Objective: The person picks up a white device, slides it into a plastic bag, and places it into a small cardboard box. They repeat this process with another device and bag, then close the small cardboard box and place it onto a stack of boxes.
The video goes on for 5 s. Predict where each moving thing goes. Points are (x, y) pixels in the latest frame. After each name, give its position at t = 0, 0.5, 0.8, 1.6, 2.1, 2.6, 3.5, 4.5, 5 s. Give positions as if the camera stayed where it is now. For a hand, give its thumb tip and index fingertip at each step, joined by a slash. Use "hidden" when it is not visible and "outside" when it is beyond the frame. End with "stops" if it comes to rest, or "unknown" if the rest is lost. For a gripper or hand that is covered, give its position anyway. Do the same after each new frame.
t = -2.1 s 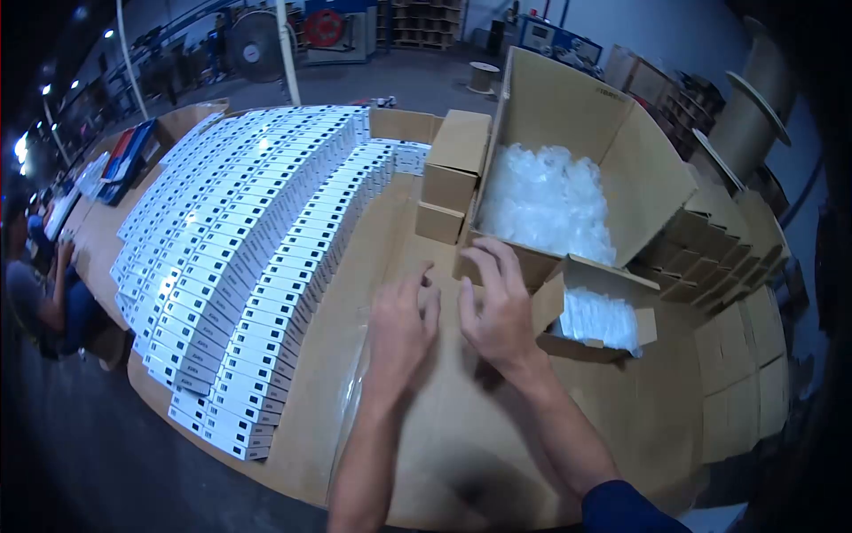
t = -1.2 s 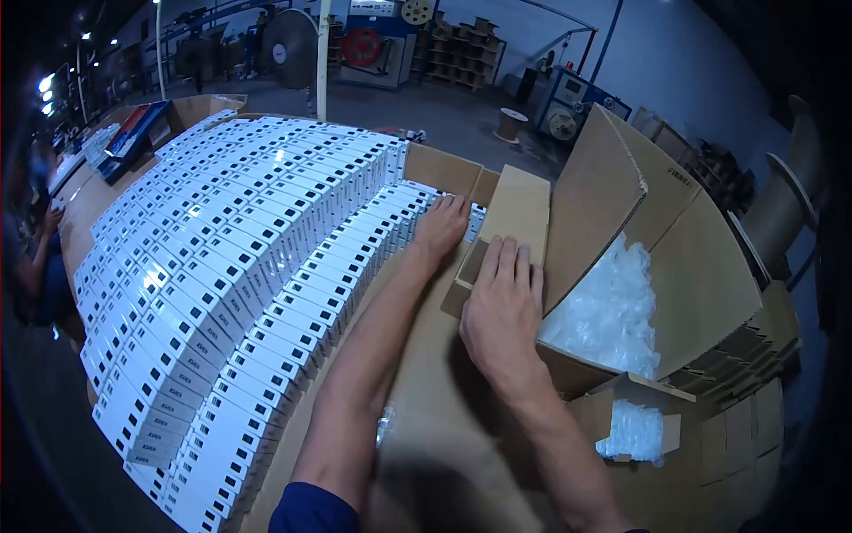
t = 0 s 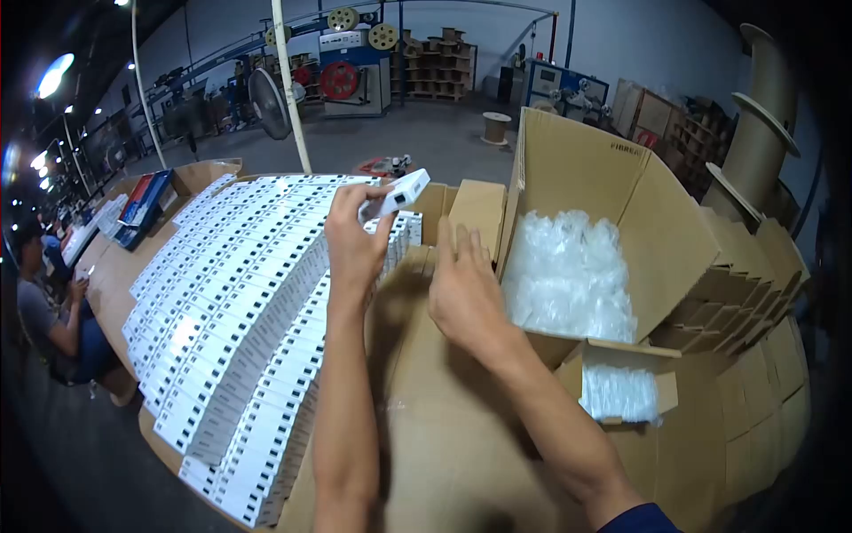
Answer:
white square device: (402, 193) (566, 384) (668, 309) (677, 284) (655, 497) outside outside outside outside
clear plastic bag: hidden hidden hidden (643, 310) outside outside outside outside outside
left hand: (392, 212)/(385, 190) (536, 418)/(535, 398) (542, 294)/(539, 277) (634, 275)/(627, 265) (628, 522)/(624, 514) outside outside outside outside
right hand: (440, 272)/(447, 217) (560, 398)/(549, 394) (659, 325)/(651, 310) (673, 291)/(658, 292) (652, 514)/(637, 517) outside outside outside outside

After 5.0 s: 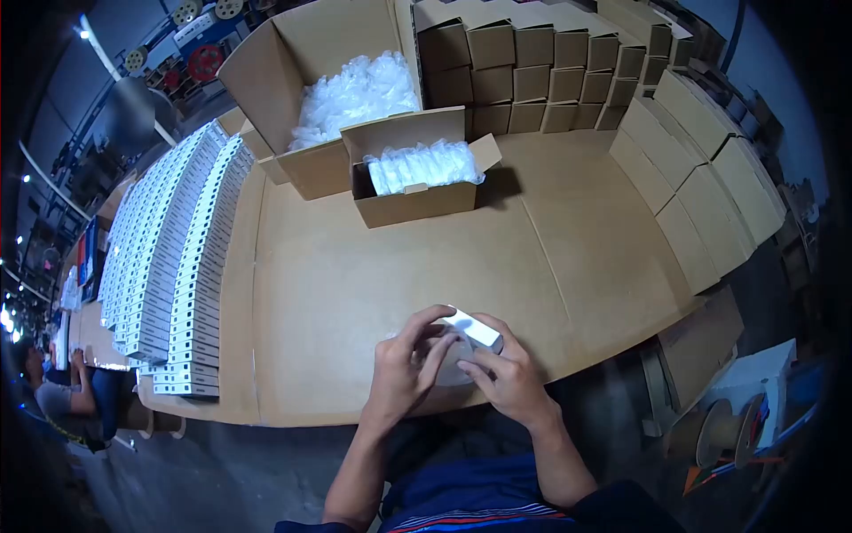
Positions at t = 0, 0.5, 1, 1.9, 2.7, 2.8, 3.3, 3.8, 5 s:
white square device: (471, 334) (483, 337) (493, 332) (448, 302) (429, 336) (427, 334) (435, 340) (435, 342) (419, 340)
clear plastic bag: (450, 362) (441, 352) (443, 340) (437, 364) (429, 358) (428, 356) (432, 340) (435, 343) (417, 343)
left hand: (450, 338)/(442, 309) (414, 321)/(408, 291) (388, 314)/(358, 271) (452, 375)/(435, 343) (392, 347)/(412, 332) (390, 347)/(411, 331) (386, 347)/(399, 318) (413, 345)/(421, 328) (410, 350)/(409, 333)
right hand: (464, 366)/(467, 353) (476, 366)/(480, 365) (480, 356)/(489, 355) (464, 324)/(491, 277) (473, 316)/(470, 302) (469, 336)/(468, 324) (471, 332)/(472, 314) (452, 344)/(447, 333) (438, 346)/(431, 323)

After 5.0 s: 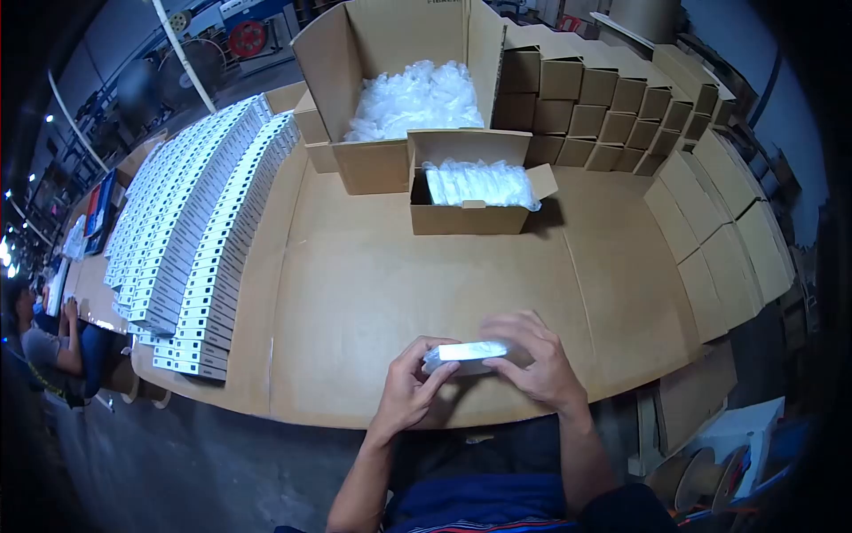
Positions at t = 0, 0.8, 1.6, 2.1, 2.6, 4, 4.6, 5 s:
white square device: (469, 354) (424, 160) (419, 183) hidden hidden hidden hidden hidden
clear plastic bag: (466, 357) (424, 162) (419, 183) hidden hidden hidden hidden hidden
white square device: hidden hidden hidden (170, 370) (179, 380) (434, 55) (433, 57) (426, 53)
clear plastic bag: hidden hidden hidden hidden hidden hidden (379, 62) (399, 87)
left hand: (456, 364)/(456, 346) (413, 229)/(405, 193) (394, 248)/(392, 205) (208, 395)/(187, 378) (205, 395)/(191, 377) (394, 128)/(386, 121) (365, 41)/(366, 41) (378, 69)/(369, 66)
right hand: (488, 362)/(486, 340) (428, 165)/(438, 151) (411, 229)/(416, 190) (253, 356)/(216, 330) (234, 365)/(195, 353) (430, 76)/(418, 66) (403, 69)/(418, 56) (416, 64)/(419, 74)

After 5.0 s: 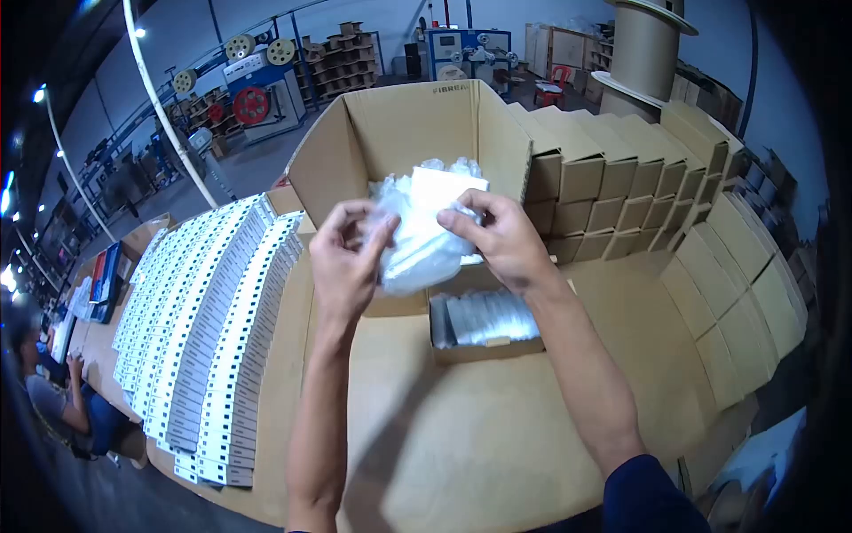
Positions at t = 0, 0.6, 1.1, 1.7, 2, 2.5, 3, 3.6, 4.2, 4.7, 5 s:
white square device: (447, 200) (512, 450) (528, 485) (541, 483) (539, 486) (546, 484) (562, 469) (552, 476) (570, 509) (555, 503) (542, 510)
clear plastic bag: (418, 243) (479, 482) (496, 494) (513, 493) (513, 494) (499, 508) (502, 470) (490, 484) (496, 506) stops
left hand: (392, 220)/(380, 212) (449, 492)/(456, 477) (473, 498)/(454, 501) (491, 488)/(490, 485) (496, 488)/(486, 492) (496, 482)/(512, 459) (440, 477)/(445, 451) (512, 500)/(497, 477) (514, 508)/(503, 489) (508, 507)/(497, 481) (509, 507)/(490, 481)
right hand: (437, 216)/(439, 221) (518, 440)/(502, 444) (509, 502)/(513, 484) (514, 501)/(521, 491) (515, 503)/(520, 496) (524, 502)/(531, 493) (533, 485)/(536, 480) (530, 493)/(531, 487) (574, 506)/(567, 511) (564, 504)/(555, 510) (557, 505)/(545, 513)

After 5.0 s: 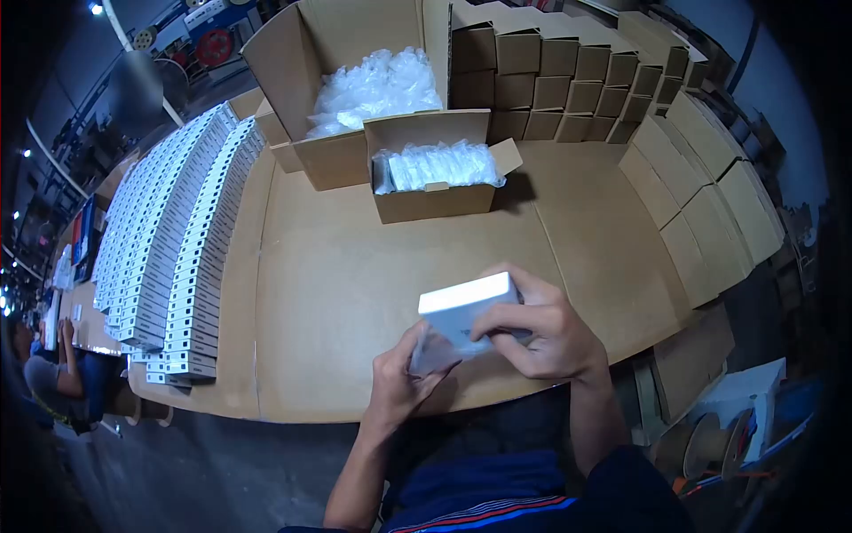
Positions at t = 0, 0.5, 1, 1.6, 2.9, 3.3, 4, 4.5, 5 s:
white square device: (469, 313) (448, 312) (442, 326) (445, 336) (450, 344) (446, 333) (448, 335) (415, 289) (379, 149)
clear plastic bag: (439, 349) (450, 354) (442, 357) (445, 346) (447, 345) (443, 332) (446, 336) (412, 291) (378, 152)
left hand: (456, 361)/(431, 323) (458, 365)/(439, 334) (407, 336)/(427, 331) (397, 338)/(412, 310) (427, 339)/(439, 333) (412, 323)/(429, 324) (435, 349)/(434, 326) (406, 309)/(395, 275) (402, 224)/(361, 163)
right hand: (498, 333)/(480, 333) (467, 300)/(460, 270) (461, 291)/(464, 283) (488, 318)/(478, 315) (472, 348)/(467, 329) (463, 355)/(459, 336) (470, 340)/(475, 318) (445, 295)/(444, 276) (385, 165)/(387, 142)

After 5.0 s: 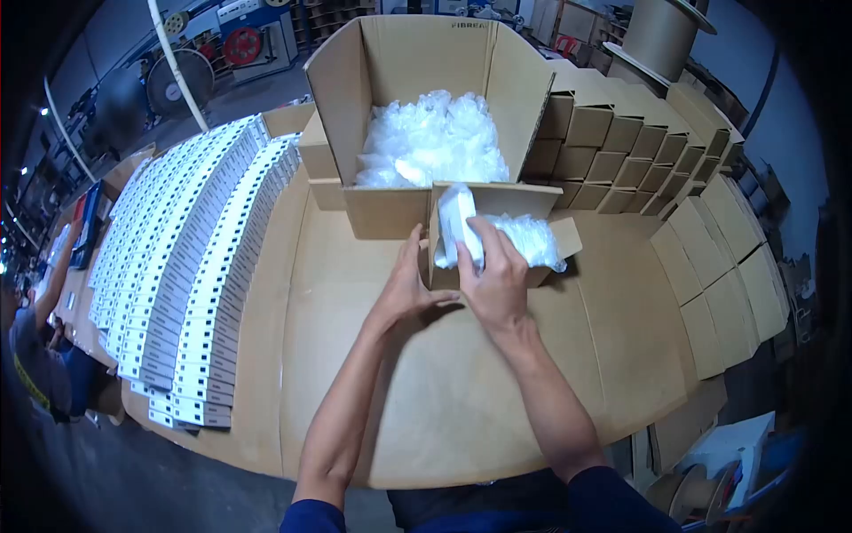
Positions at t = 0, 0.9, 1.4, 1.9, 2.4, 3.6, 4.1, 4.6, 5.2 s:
white square device: (461, 227) (452, 242) hidden hidden hidden hidden hidden hidden hidden
small cardboard box: (497, 244) (497, 244) (497, 246) (531, 319) (542, 364) (546, 370) (543, 368) stops
left hand: (458, 298)/(418, 223) (460, 279)/(436, 221) (475, 273)/(437, 219) (500, 349)/(459, 288) (526, 399)/(482, 315) (515, 395)/(493, 375) (531, 418)/(544, 389) (522, 404)/(539, 386) (529, 404)/(526, 404)
right hand: (463, 245)/(472, 220) (426, 278)/(453, 241) (555, 260)/(552, 254) (592, 329)/(570, 323) (559, 403)/(590, 347) (542, 413)/(561, 395) (547, 413)/(553, 406) (575, 409)/(584, 377) (554, 398)/(559, 397)

